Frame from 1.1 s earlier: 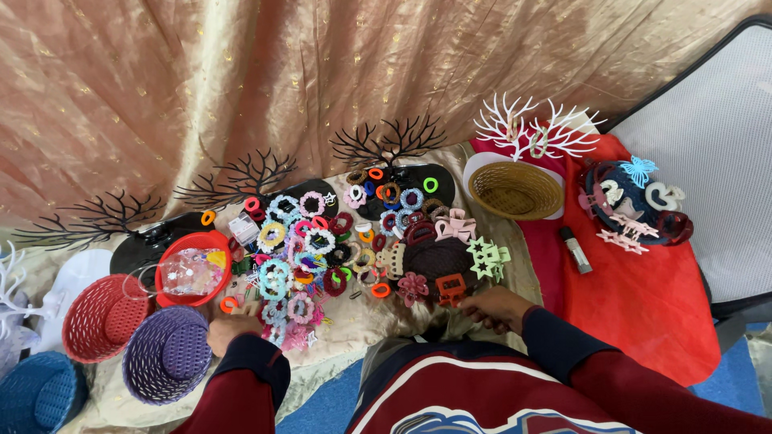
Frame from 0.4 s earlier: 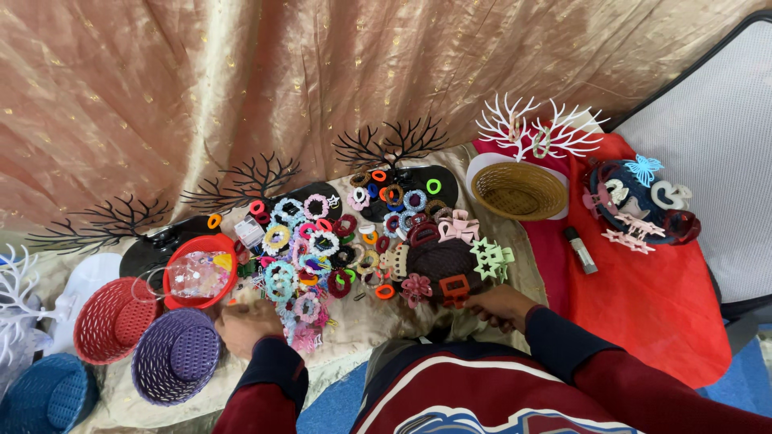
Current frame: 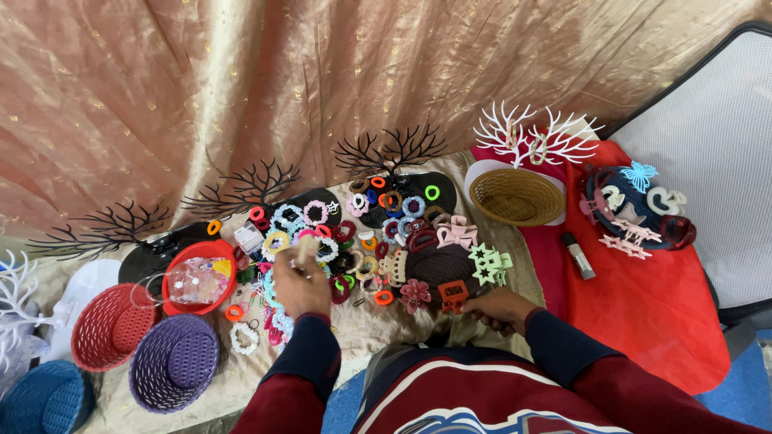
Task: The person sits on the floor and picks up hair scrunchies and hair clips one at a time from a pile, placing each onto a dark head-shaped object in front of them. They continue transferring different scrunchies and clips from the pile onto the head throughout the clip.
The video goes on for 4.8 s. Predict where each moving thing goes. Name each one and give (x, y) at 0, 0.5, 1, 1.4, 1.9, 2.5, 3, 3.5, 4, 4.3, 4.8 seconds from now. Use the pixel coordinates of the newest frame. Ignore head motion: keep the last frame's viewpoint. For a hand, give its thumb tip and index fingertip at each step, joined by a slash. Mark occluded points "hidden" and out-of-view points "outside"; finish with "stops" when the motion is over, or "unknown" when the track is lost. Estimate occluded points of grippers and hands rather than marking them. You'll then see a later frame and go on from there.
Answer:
beige rectangular claw clip: (306, 252) (427, 251) (440, 246) (428, 258) (423, 263) hidden hidden hidden hidden hidden (400, 265)
cream claw clip: hidden hidden hidden hidden hidden hidden (293, 234) (295, 230) (328, 243) (336, 243) (374, 251)
left hand: (306, 255)/(297, 254) (431, 261)/(414, 233) (423, 265)/(407, 240) (405, 269)/(392, 251) (347, 282)/(297, 250) (316, 265)/(301, 246) (282, 230)/(286, 224) (284, 234)/(291, 231) (319, 247)/(319, 251) (337, 248)/(342, 245) (366, 260)/(370, 251)
right hand: (464, 308)/(478, 321) (458, 245)/(456, 256) (447, 244)/(449, 243) (437, 264)/(439, 254) (424, 258)/(429, 254) (384, 260)/(390, 259) (309, 249)/(311, 217) (303, 237)/(314, 225) (332, 255)/(341, 242) (348, 247)/(353, 252) (392, 248)/(394, 248)

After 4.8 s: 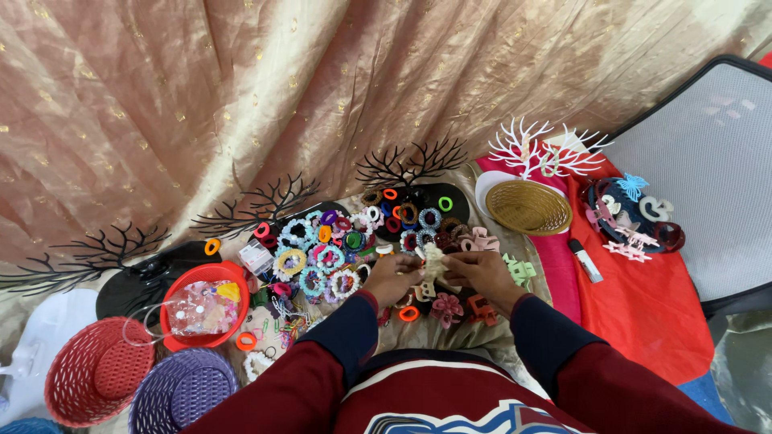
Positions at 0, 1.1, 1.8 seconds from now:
cream claw clip: (433, 264) (473, 271) (476, 273)
left hand: (421, 274)/(418, 265) (436, 288)/(425, 274) (393, 297)/(383, 289)
right hand: (450, 260)/(444, 260) (474, 268)/(486, 263) (500, 260)/(501, 255)

